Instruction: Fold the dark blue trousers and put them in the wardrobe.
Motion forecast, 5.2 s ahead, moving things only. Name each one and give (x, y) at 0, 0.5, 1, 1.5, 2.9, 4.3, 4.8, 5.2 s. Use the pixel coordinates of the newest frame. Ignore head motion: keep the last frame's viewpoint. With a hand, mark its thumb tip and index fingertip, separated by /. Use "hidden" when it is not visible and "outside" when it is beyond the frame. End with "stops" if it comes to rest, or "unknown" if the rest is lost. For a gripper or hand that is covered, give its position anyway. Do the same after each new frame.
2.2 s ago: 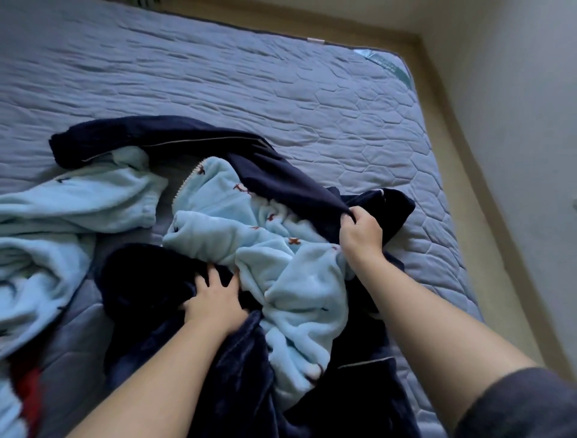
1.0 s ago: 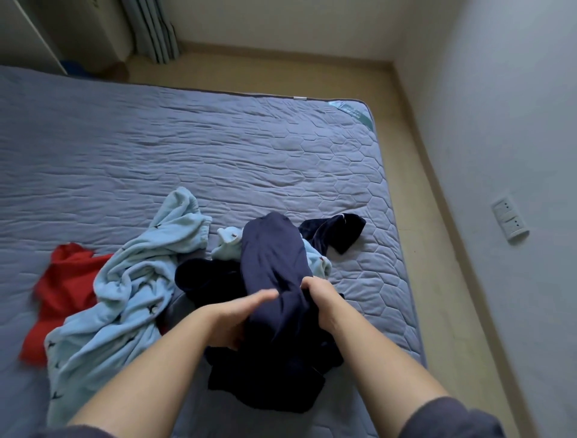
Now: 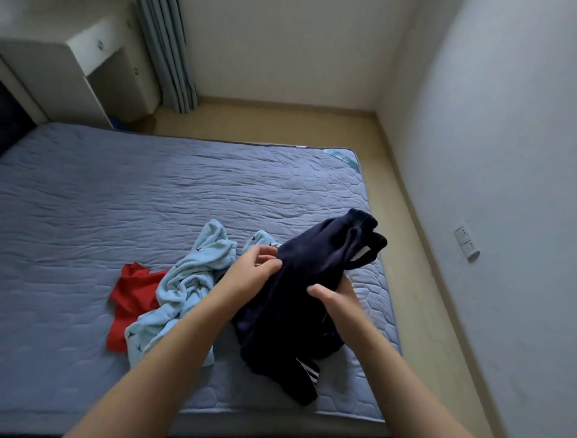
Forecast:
dark blue trousers with white side stripes: (298, 294) (280, 325) (267, 288) (383, 216) (467, 163) (445, 211) (470, 236) (518, 266)
left hand: (278, 261)/(280, 254) (273, 275)/(279, 284) (198, 195)/(200, 204) outside unknown
right hand: (309, 290)/(308, 272) (249, 337)/(257, 304) (378, 211)/(372, 207) outside unknown

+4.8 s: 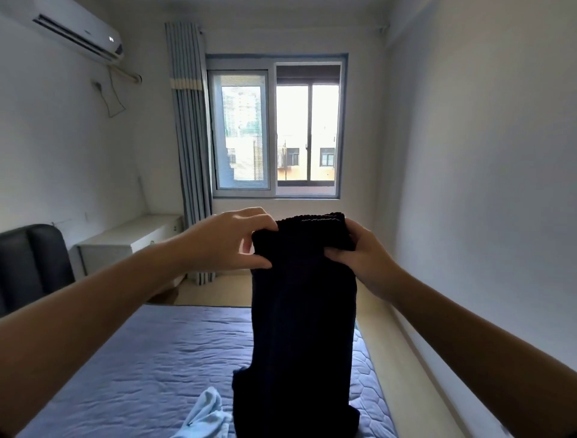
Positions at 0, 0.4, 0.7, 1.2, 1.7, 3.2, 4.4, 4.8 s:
dark blue trousers with white side stripes: (300, 339) (306, 347) (308, 350) (299, 348) (289, 341) (293, 317) (352, 311) (365, 312)
left hand: (275, 263)/(281, 235) (276, 263)/(275, 257) (277, 268)/(273, 261) (275, 264)/(267, 257) (268, 264)/(262, 256) (271, 255)/(273, 253) (324, 227)/(328, 227) (342, 278)/(344, 287)
right hand: (321, 253)/(317, 228) (326, 270)/(330, 253) (331, 276)/(317, 240) (329, 277)/(316, 261) (324, 291)/(315, 281) (326, 217)/(320, 222) (377, 229)/(372, 232) (394, 277)/(384, 280)

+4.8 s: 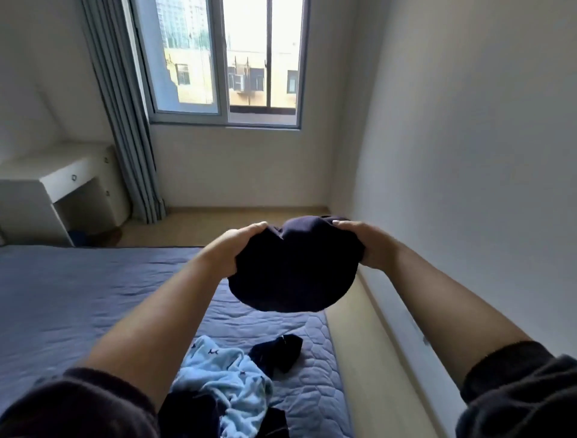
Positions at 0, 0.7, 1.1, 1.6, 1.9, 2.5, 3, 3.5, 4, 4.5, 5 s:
dark blue trousers with white side stripes: (296, 266) outside outside outside outside (286, 418) (305, 425) outside outside outside outside
light blue patterned fleece pajama garment: (225, 379) (225, 379) (225, 379) (225, 379) (225, 379) (225, 379) (225, 385) (211, 398) (198, 397) (194, 400) (194, 400)
navy velvet pajama garment with white piping: (194, 414) (194, 414) (194, 414) (194, 414) (194, 414) (194, 414) (194, 414) (194, 414) outside outside outside
left hand: (269, 226)/(273, 236) outside outside outside outside (276, 369)/(274, 367) (279, 398)/(280, 382) (258, 425)/(255, 424) (219, 432)/(217, 414) outside outside
right hand: (333, 224)/(323, 226) outside outside outside outside (297, 383)/(299, 379) (323, 378)/(324, 374) (315, 390)/(323, 387) (313, 422)/(317, 410) (312, 421)/(318, 406) (322, 425)/(324, 407)

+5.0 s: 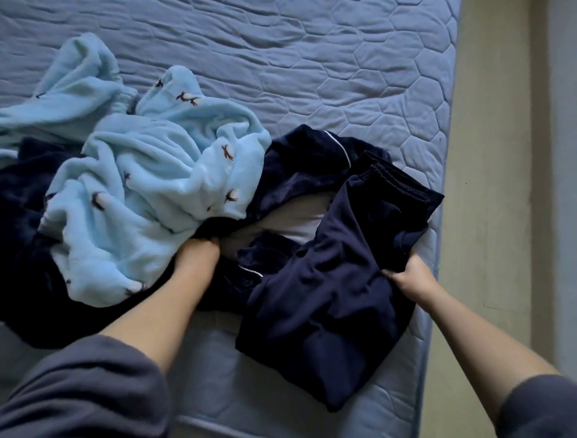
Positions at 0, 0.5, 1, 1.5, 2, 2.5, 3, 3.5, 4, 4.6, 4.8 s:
dark blue trousers with white side stripes: (338, 284) (346, 291) (353, 289) (358, 282) (360, 284) (363, 304) (363, 318) (362, 331) (360, 331) (347, 322) (348, 332)
navy velvet pajama garment with white piping: (99, 316) (185, 276) (232, 215) (233, 231) (207, 252) stops
left hand: (205, 249)/(208, 243) (273, 244)/(285, 236) (309, 199)/(324, 183) (344, 216)/(329, 211) (320, 326)/(308, 329) (310, 397)/(303, 379) (291, 408)/(282, 393) (283, 418)/(277, 411) (324, 389)/(323, 348) (342, 284)/(339, 251) (327, 307)/(334, 277)
right hand: (382, 270)/(393, 244) (390, 272)/(402, 241) (387, 272)/(399, 245) (404, 233)/(403, 231) (418, 219)/(423, 212) (381, 346)/(373, 339) (375, 431)/(385, 420) outside (355, 395)/(380, 362) (360, 291)/(383, 264) (367, 319)/(382, 289)

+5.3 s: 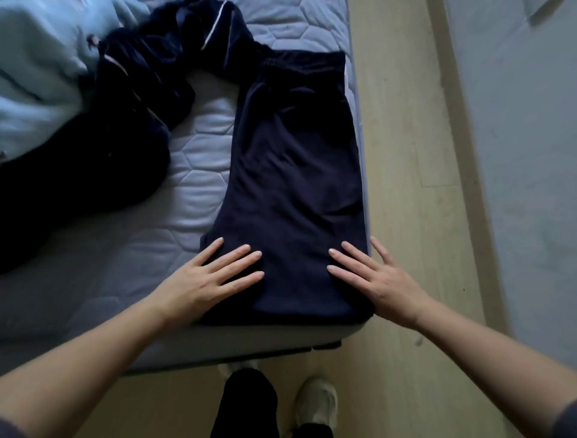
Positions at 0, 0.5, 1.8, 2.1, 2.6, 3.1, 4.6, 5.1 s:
dark blue trousers with white side stripes: (293, 194) (298, 202) (296, 186) (293, 182) hidden hidden hidden hidden
left hand: (216, 280)/(257, 266) (230, 324)/(248, 304) (245, 102)/(239, 122) (261, 193)/(256, 194) unknown
right hand: (366, 280)/(330, 262) (374, 312)/(346, 297) (348, 146)/(345, 157) (330, 204)/(330, 195) unknown

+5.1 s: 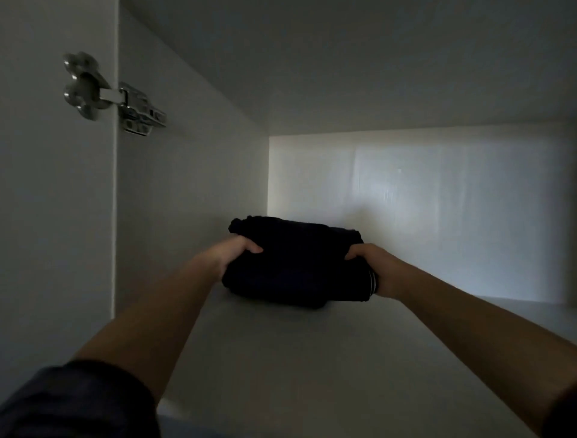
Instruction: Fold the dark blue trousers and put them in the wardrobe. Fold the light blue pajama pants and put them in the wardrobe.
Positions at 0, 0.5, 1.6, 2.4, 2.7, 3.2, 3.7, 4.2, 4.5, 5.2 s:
dark blue trousers with white side stripes: (298, 260) (289, 275) (293, 271) hidden hidden hidden hidden hidden hidden hidden
left hand: (262, 253)/(259, 251) (253, 253)/(246, 251) (291, 268)/(280, 261) unknown
right hand: (342, 260)/(333, 259) (311, 270)/(310, 272) (318, 305)/(314, 272) unknown

